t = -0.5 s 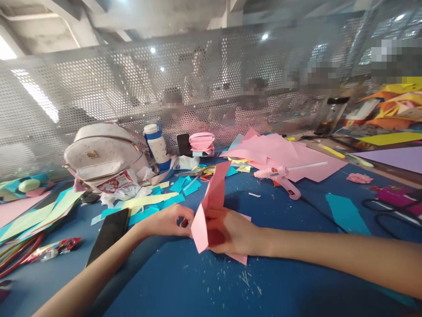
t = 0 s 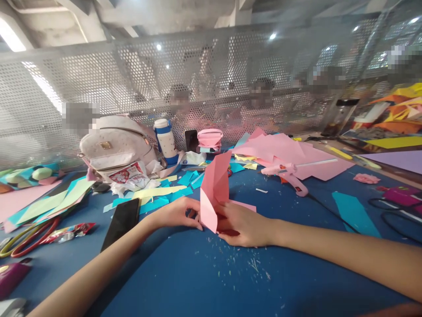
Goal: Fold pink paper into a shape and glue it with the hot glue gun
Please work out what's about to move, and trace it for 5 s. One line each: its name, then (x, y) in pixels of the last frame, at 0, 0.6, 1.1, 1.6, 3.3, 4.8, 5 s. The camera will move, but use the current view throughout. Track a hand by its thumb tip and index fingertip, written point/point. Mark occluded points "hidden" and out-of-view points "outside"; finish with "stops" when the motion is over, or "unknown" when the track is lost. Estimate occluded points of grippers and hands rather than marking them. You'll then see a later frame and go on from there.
folded pink paper: (215, 194) (221, 210) (215, 197) (216, 196) (222, 200) (225, 217) (227, 217)
right hand: (220, 236)/(213, 235) (221, 245)/(215, 232) (221, 237)/(221, 235) (219, 236)/(218, 235) (213, 227)/(214, 228) (239, 228)/(240, 234) (232, 228)/(230, 229)

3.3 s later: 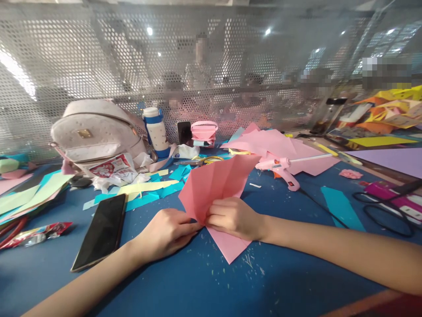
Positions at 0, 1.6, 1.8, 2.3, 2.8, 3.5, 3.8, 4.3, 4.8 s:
folded pink paper: (216, 195) (220, 212) (221, 213) (219, 191) (220, 191) (220, 188) (220, 192) (223, 192) (227, 214)
left hand: (194, 231)/(206, 227) (198, 244)/(206, 230) (200, 243)/(206, 233) (192, 232)/(210, 223) (189, 221)/(203, 212) (191, 216)/(198, 207) (194, 208)/(197, 203) (198, 205)/(198, 206) (199, 205)/(200, 208)
right hand: (207, 223)/(208, 224) (234, 224)/(235, 230) (227, 224)/(225, 225) (217, 229)/(210, 224) (217, 230)/(209, 225) (217, 232)/(207, 225) stops

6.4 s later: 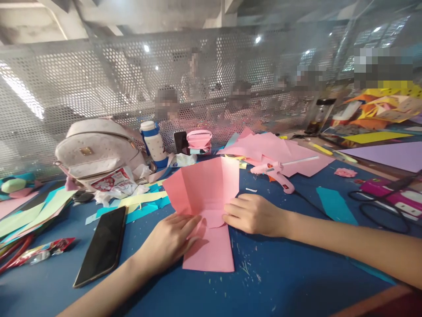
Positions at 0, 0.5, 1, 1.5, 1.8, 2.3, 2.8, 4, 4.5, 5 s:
folded pink paper: (207, 207) (205, 207) (204, 207) (200, 208) (201, 206) (204, 205) (202, 206) (203, 202) (196, 198) (197, 194)
pink hot glue gun: (273, 172) (273, 172) (273, 172) (273, 172) (273, 172) (273, 172) (273, 172) (273, 172) (271, 169) (257, 179)
left hand: (201, 237)/(204, 220) (213, 268)/(216, 230) (223, 286)/(224, 230) (223, 282)/(225, 232) (222, 280)/(227, 232) (223, 281)/(228, 230) (218, 289)/(224, 232) (196, 259)/(211, 255) (211, 242)/(218, 241) (208, 230)/(215, 209)
right hand: (228, 213)/(232, 218) (231, 223)/(234, 219) (228, 221)/(231, 221) (224, 218)/(228, 213) (225, 215)/(228, 214) (226, 212)/(224, 214) (224, 213)/(222, 214) (294, 188)/(292, 180) (273, 177)/(270, 173) unknown

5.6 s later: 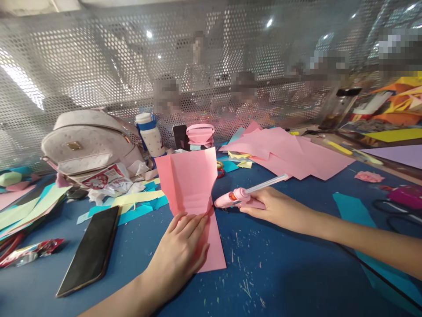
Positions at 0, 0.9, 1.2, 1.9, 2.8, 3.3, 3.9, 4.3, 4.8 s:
pink hot glue gun: (239, 198) (237, 200) (238, 202) (244, 211) (242, 199) (247, 197) (253, 198) (270, 186) (279, 172)
left hand: (205, 240)/(211, 219) (204, 240)/(211, 221) (204, 241)/(211, 221) (204, 241)/(212, 222) (205, 242)/(211, 232) (203, 244)/(216, 227) (203, 243)/(216, 228) stops
right hand: (243, 207)/(233, 205) (241, 207)/(226, 204) (243, 211)/(228, 206) (250, 222)/(232, 216) (243, 211)/(251, 220) (245, 210)/(259, 220) (251, 212)/(261, 221) (272, 189)/(268, 203) (279, 179)/(272, 179)

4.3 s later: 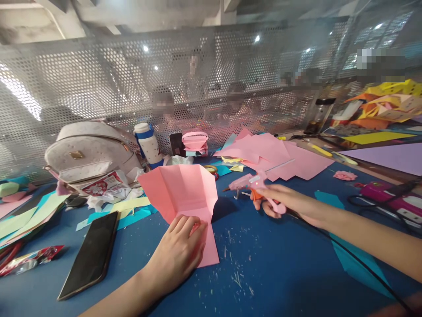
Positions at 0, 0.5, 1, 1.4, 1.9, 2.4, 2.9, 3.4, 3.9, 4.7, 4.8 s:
pink hot glue gun: (254, 185) (264, 173) (267, 177) stops
left hand: (198, 242)/(210, 228) (197, 242)/(209, 228) (198, 242)/(210, 227) (198, 243)/(210, 228) (197, 242)/(210, 228) (195, 243)/(208, 228) (203, 263)/(216, 244) (208, 265)/(215, 240) (207, 268)/(214, 240) (205, 267)/(211, 242) (205, 267)/(211, 242)
right hand: (255, 188)/(254, 201) (264, 180)/(260, 180) (279, 190)/(281, 189) (249, 201)/(244, 196) (228, 229)/(214, 226) (228, 225)/(212, 223) (231, 215)/(216, 217) (227, 220)/(216, 222) (204, 213)/(201, 219) (205, 205)/(205, 211) (206, 205)/(206, 210)

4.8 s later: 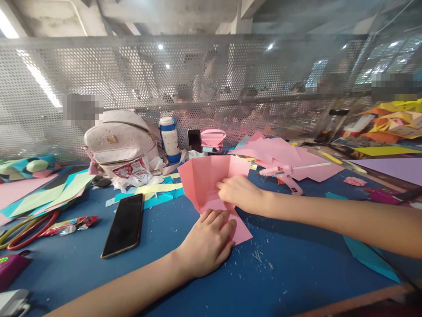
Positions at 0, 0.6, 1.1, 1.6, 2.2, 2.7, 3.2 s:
folded pink paper: (212, 192) (216, 189) (216, 189) (217, 190) (215, 191) (214, 191) (221, 191)
right hand: (230, 193)/(229, 198) (231, 195)/(228, 197) (229, 197)/(229, 199) (232, 199)/(232, 202) (232, 203)/(235, 209) stops

